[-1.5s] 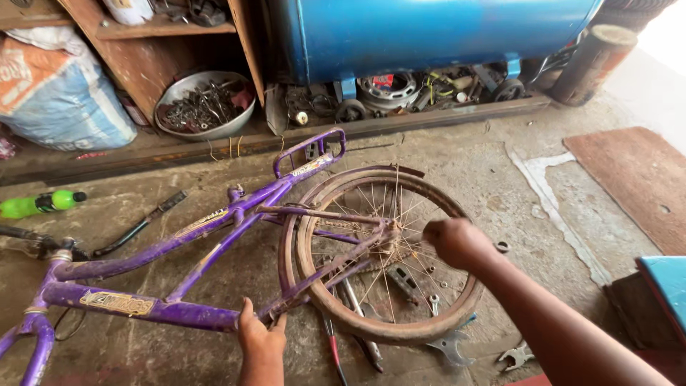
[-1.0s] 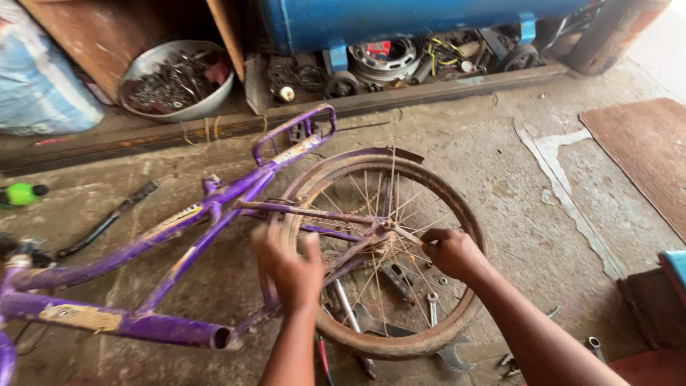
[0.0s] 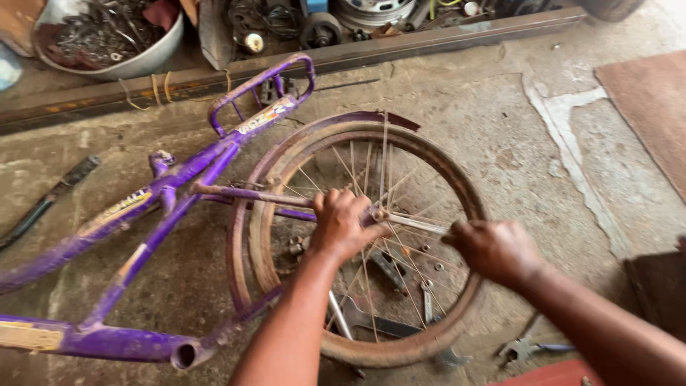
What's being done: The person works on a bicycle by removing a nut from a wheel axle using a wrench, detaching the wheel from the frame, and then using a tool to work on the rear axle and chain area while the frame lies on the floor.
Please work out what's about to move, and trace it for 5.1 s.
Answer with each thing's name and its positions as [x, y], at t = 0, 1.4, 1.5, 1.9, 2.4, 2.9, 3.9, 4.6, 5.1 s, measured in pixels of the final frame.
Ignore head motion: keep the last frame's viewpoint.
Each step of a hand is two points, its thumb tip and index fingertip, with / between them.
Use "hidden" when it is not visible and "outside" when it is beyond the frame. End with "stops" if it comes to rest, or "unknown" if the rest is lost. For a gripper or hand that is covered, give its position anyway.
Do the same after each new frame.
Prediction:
silver ring wrench: [420, 225] [383, 178] [376, 166] [348, 256] [423, 230] [390, 242] [317, 267] [328, 197] [398, 225]
small rusty axle nut: [379, 214] [378, 228] [378, 228] [385, 229] [384, 218] hidden hidden hidden [378, 223]
left hand: [392, 239]/[370, 211] [313, 278]/[304, 252] [315, 279]/[304, 254] [317, 290]/[308, 251] [322, 265]/[310, 244] [309, 276]/[303, 248] [313, 282]/[292, 255] [307, 286]/[291, 256] [307, 286]/[291, 254]
right hand: [445, 245]/[460, 245] [357, 172]/[384, 119] [345, 184]/[364, 129] [273, 297]/[282, 293] [422, 260]/[428, 250] [333, 221]/[336, 207] [352, 249]/[354, 244] [361, 234]/[355, 218] [411, 238]/[416, 241]

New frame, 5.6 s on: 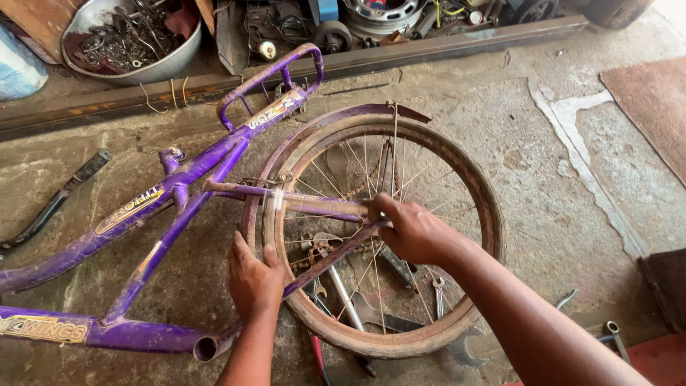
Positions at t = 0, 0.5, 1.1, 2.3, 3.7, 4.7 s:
silver ring wrench: [327, 207] [420, 221] [398, 273] [427, 233] [448, 198] [376, 253]
left hand: [266, 246]/[231, 229] [267, 240]/[234, 224] [265, 240]/[247, 243] [267, 237]/[249, 242] [270, 235]/[248, 237] [269, 235]/[246, 235]
right hand: [384, 228]/[374, 214] [437, 239]/[437, 242] [388, 240]/[387, 244] [444, 263]/[444, 257] [479, 223]/[480, 219] [382, 274]/[367, 261]

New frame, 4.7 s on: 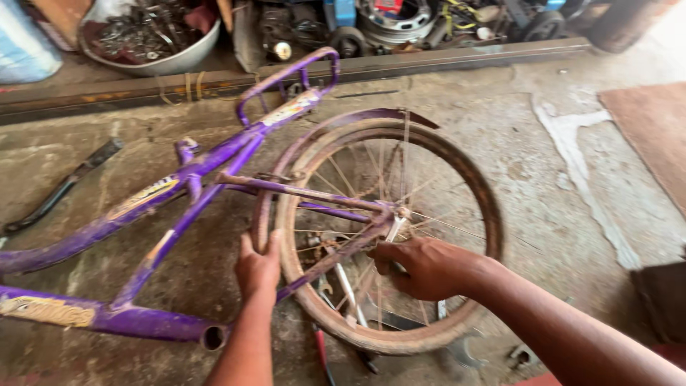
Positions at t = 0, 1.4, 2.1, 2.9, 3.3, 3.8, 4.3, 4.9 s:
silver ring wrench: [384, 252] [337, 165] [405, 271] [363, 171] [355, 246] [445, 208] [327, 176] [434, 221]
right hand: [390, 272]/[374, 260] [337, 198]/[335, 150] [394, 288]/[392, 283] [342, 171]/[344, 152] [345, 291]/[336, 274] [459, 219]/[461, 223] [339, 203]/[337, 192] [448, 239]/[448, 241]

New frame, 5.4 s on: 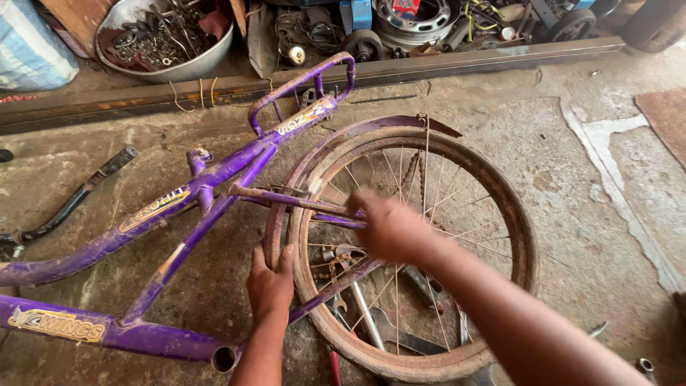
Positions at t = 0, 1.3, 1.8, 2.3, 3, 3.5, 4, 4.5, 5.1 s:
silver ring wrench: [338, 209] [404, 238] [474, 193] [351, 204] [464, 227] [361, 225] [469, 246] [345, 208] [458, 260]
small rusty axle nut: hidden [423, 220] [426, 218] [436, 215] [425, 225] [430, 228] [424, 228] stops
left hand: [290, 247]/[266, 244] [291, 238]/[267, 239] [292, 225]/[265, 225] [293, 232]/[262, 233] [293, 243]/[264, 239] stops
right hand: [360, 229]/[352, 213] [387, 272]/[376, 251] [464, 213]/[468, 190] [343, 239]/[343, 195] [464, 236]/[486, 243] [326, 249]/[339, 232] [470, 274]/[495, 283] [337, 219]/[348, 212] [455, 305]/[463, 299]

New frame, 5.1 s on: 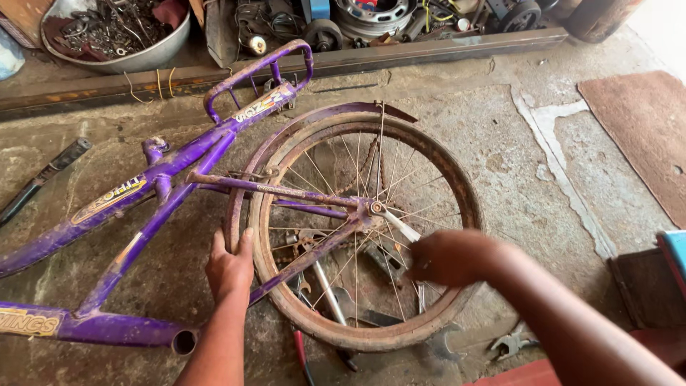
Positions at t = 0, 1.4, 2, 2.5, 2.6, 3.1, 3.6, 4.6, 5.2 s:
silver ring wrench: [409, 234] [415, 157] [363, 241] [411, 202] [419, 175] [321, 246] [424, 190] [423, 219] [327, 233]
right hand: [407, 275]/[415, 270] [403, 175]/[420, 190] [360, 252]/[347, 264] [433, 205]/[445, 218] [418, 185]/[433, 198] [333, 236]/[319, 241] [441, 204]/[458, 206] [432, 254]/[429, 255] [300, 253]/[318, 233]

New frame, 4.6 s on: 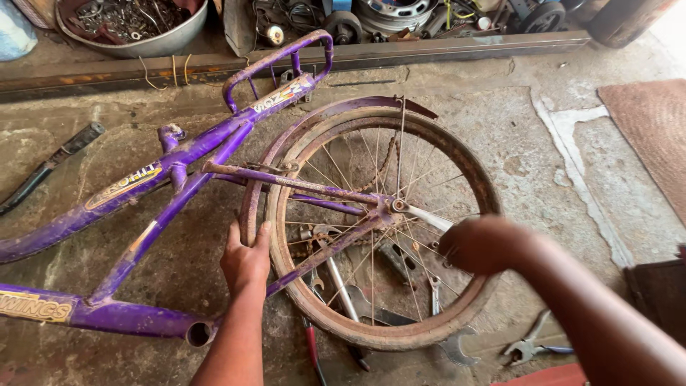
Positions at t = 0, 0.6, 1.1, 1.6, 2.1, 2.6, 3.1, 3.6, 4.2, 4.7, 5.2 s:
silver ring wrench: [437, 223] [340, 234] [441, 201] [325, 223] [440, 204] [413, 157] [418, 157] [419, 160] [411, 167] [406, 177] [418, 163]
right hand: [446, 259]/[442, 260] [313, 254]/[330, 233] [443, 216]/[447, 220] [331, 230]/[330, 218] [449, 227]/[454, 231] [383, 179]/[383, 169] [394, 195]/[392, 198] [385, 199]/[403, 202] [397, 194]/[396, 203] [408, 195]/[400, 198] [411, 203]/[404, 192]

